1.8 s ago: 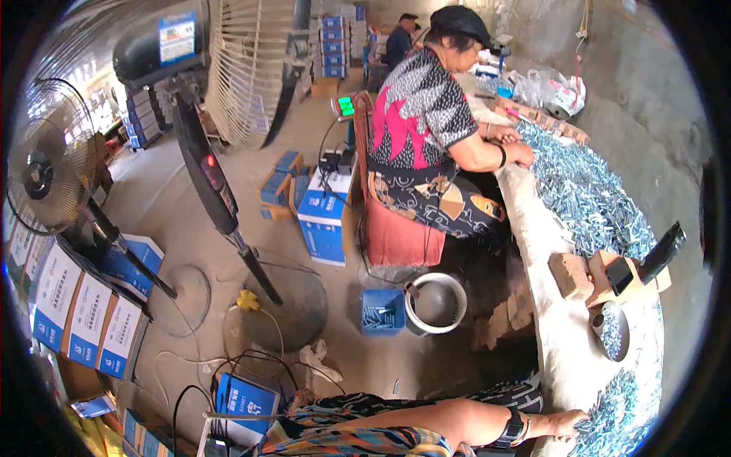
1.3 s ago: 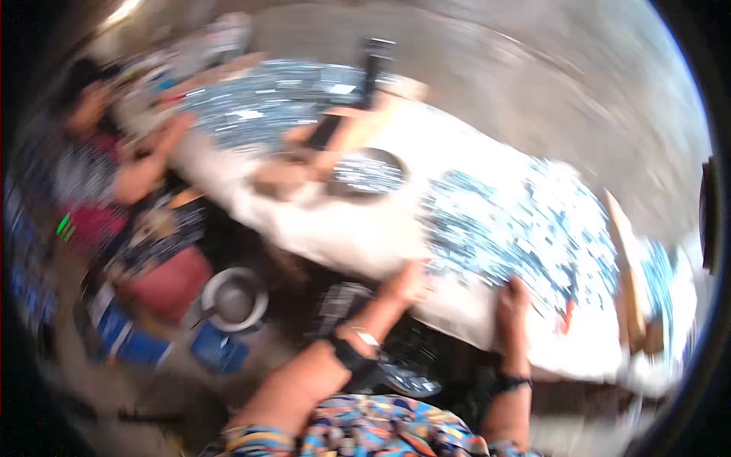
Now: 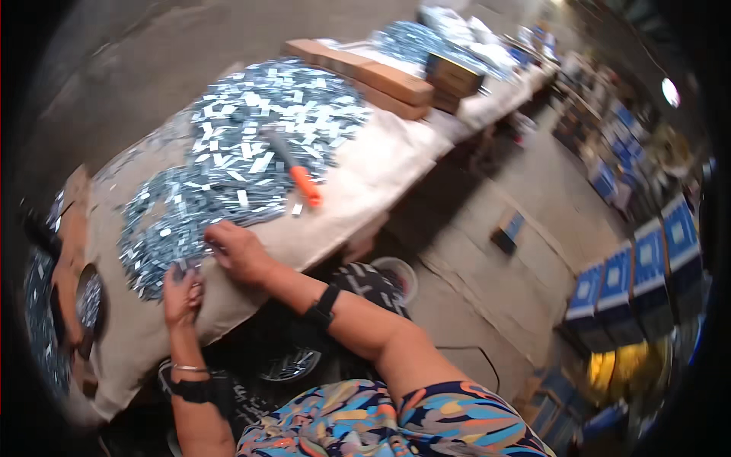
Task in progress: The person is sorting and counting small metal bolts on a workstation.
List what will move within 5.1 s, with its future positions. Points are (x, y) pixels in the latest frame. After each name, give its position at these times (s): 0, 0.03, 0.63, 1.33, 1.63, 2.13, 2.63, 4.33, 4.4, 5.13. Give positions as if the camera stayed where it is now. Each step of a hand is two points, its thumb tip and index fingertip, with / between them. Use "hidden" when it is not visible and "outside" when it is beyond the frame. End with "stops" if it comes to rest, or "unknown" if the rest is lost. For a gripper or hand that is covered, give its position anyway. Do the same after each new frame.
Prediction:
handful of silver metal bolts: (184, 272) (181, 270) (194, 266) (201, 263) (196, 267) (197, 265) (202, 265) (193, 270) (190, 270) (189, 264)
left hand: (196, 266)/(190, 260) (190, 269)/(186, 263) (200, 266)/(199, 260) (208, 264)/(207, 259) (207, 268)/(205, 260) (204, 263)/(203, 259) (209, 265)/(206, 257) (210, 262)/(207, 256) (202, 265)/(199, 259) (195, 259)/(195, 259)
right hand: (221, 245)/(218, 238) (220, 245)/(216, 238) (263, 99)/(260, 96) (241, 112)/(235, 106) (240, 108)/(235, 99) (245, 107)/(245, 100) (253, 116)/(245, 108) (262, 146)/(259, 140) (258, 134)/(257, 130) (312, 63)/(309, 58)

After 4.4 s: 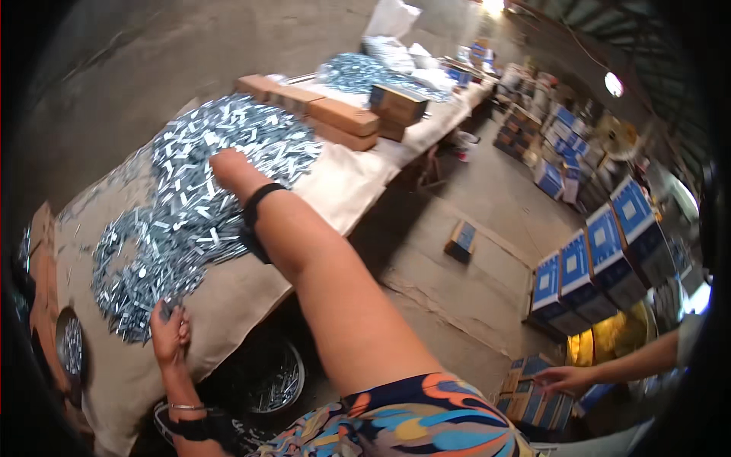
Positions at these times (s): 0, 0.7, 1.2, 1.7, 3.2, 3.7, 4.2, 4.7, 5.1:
small hand rake with orange handle: (267, 196) (267, 196) (267, 196) (267, 196) (267, 196) (262, 169) (269, 125) (265, 155) (275, 186)
handful of silver metal bolts: (170, 310) (168, 303) (169, 304) (211, 276) (185, 300) (187, 301) (189, 306) (190, 297) (190, 297)
left hand: (181, 303)/(177, 297) (174, 298)/(173, 298) (176, 298)/(175, 297) (217, 273)/(214, 271) (194, 301)/(193, 299) (194, 304)/(194, 301) (197, 310)/(195, 303) (197, 301)/(197, 298) (198, 300)/(197, 295)
right hand: (222, 170)/(220, 166) (271, 98)/(268, 93) (262, 100)/(260, 97) (286, 98)/(287, 98) (223, 232)/(208, 220) (274, 187)/(279, 178) (270, 135)/(276, 129) (270, 166)/(274, 162) (288, 210)/(288, 188)

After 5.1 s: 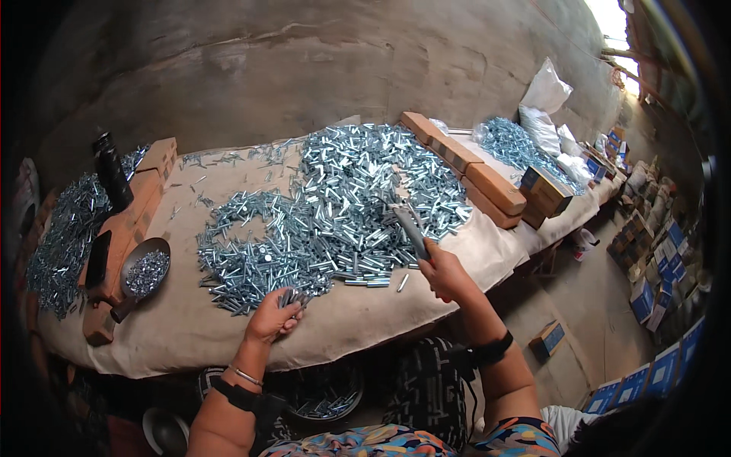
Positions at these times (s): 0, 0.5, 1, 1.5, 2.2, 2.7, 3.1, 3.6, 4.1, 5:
small hand rake with orange handle: (415, 236) (379, 187) (355, 150) (338, 165) (373, 210) (376, 262) (397, 241) (397, 253) stops
handful of silver metal bolts: (294, 299) (293, 301) (291, 300) (298, 303) (293, 296) (290, 296) (282, 295) (272, 294) stops
left hand: (300, 305)/(301, 301) (300, 306)/(301, 304) (299, 304)/(299, 302) (304, 309)/(306, 306) (300, 302)/(302, 297) (298, 302)/(299, 299) (291, 298)/(290, 295) (280, 294)/(278, 292) (278, 293)/(277, 290) (280, 298)/(279, 295)
right hand: (420, 263)/(425, 242) (383, 210)/(387, 196) (363, 170)/(367, 162) (347, 177)/(345, 172) (388, 231)/(389, 227) (392, 297)/(396, 266) (408, 274)/(418, 242) (358, 262)/(349, 253) (313, 298)/(303, 285) (317, 291)/(317, 284)

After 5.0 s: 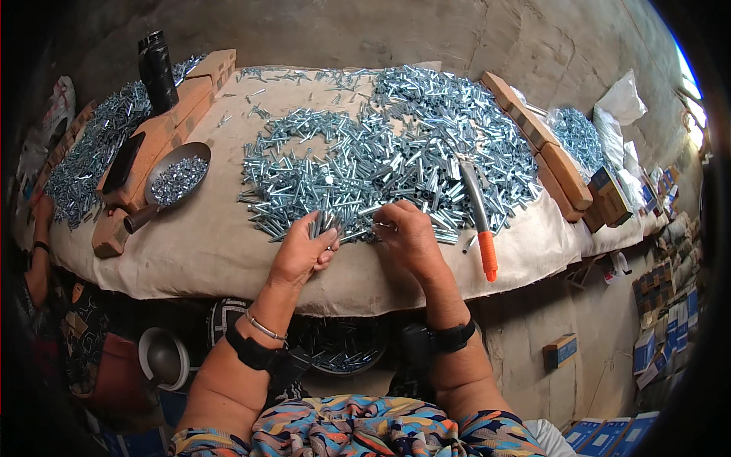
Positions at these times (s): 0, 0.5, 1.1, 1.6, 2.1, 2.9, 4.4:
handful of silver metal bolts: (324, 225) (330, 225) (335, 230) stops
left hand: (336, 230)/(335, 226) (342, 231)/(340, 229) (346, 237)/(344, 233) (348, 242)/(347, 238) (344, 244)/(346, 239) (338, 235)/(338, 230) (344, 238)/(344, 232)
right hand: (379, 230)/(381, 222) (384, 214)/(376, 202) (375, 213)/(375, 201) (374, 225)/(371, 217) (346, 257)/(356, 247) (393, 236)/(394, 228) (364, 228)/(370, 233)

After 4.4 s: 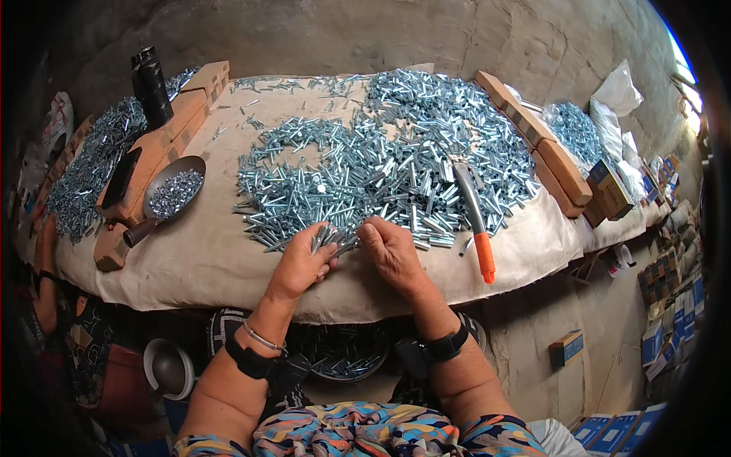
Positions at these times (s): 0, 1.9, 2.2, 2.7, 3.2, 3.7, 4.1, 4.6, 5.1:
right hand: (357, 235)/(364, 240) (387, 242)/(388, 230) (367, 236)/(363, 226) (356, 240)/(356, 233) (352, 240)/(357, 236) (355, 238)/(363, 239) (357, 234)/(364, 238) stops

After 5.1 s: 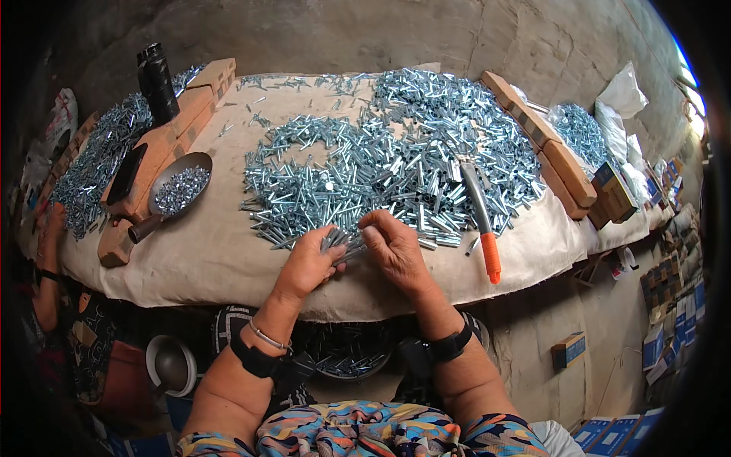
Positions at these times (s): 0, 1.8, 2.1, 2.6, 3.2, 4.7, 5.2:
handful of silver metal bolts: (340, 241) (336, 242) (329, 240) (326, 237) (338, 246) (319, 231) (328, 235)
left hand: (345, 248)/(346, 247) (343, 252)/(348, 257) (342, 246)/(346, 250) (339, 242)/(344, 244) (346, 256)/(354, 257) (327, 230)/(330, 233) (337, 238)/(339, 238)
right hand: (364, 230)/(373, 235) (364, 247)/(364, 230) (351, 262)/(352, 248) (403, 228)/(407, 222) (371, 221)/(370, 214) (366, 247)/(369, 239) (372, 238)/(370, 234)

